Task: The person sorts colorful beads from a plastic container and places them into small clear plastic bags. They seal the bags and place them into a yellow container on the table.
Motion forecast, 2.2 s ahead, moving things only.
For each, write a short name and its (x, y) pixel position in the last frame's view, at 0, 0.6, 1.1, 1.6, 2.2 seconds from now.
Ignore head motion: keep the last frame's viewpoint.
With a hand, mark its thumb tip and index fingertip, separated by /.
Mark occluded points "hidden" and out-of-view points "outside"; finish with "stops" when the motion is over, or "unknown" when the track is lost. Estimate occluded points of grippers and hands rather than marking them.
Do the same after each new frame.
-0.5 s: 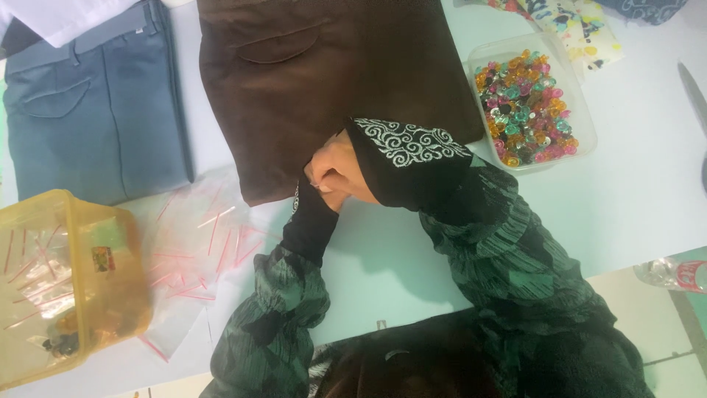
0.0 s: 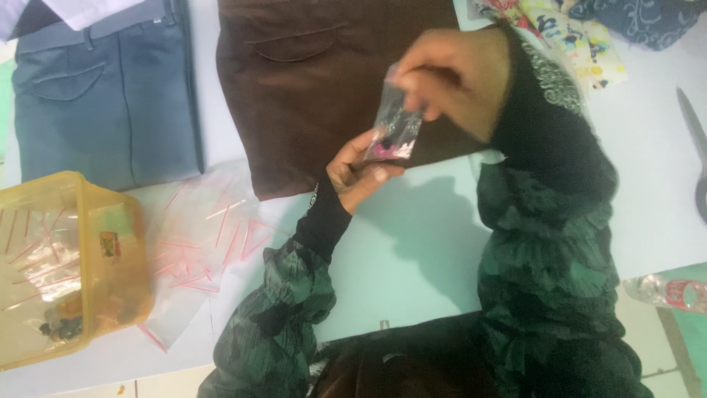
small clear plastic bag: (395, 122) (418, 117) (458, 90) (367, 165) (376, 164)
left hand: (389, 169)/(385, 130) (395, 144)/(388, 123) (433, 82)/(437, 53) (349, 176)/(340, 127) (391, 180)/(394, 156)
right hand: (401, 86)/(394, 95) (449, 101)/(451, 100) (491, 102)/(487, 106) (403, 145)/(402, 143) (386, 162)/(382, 160)

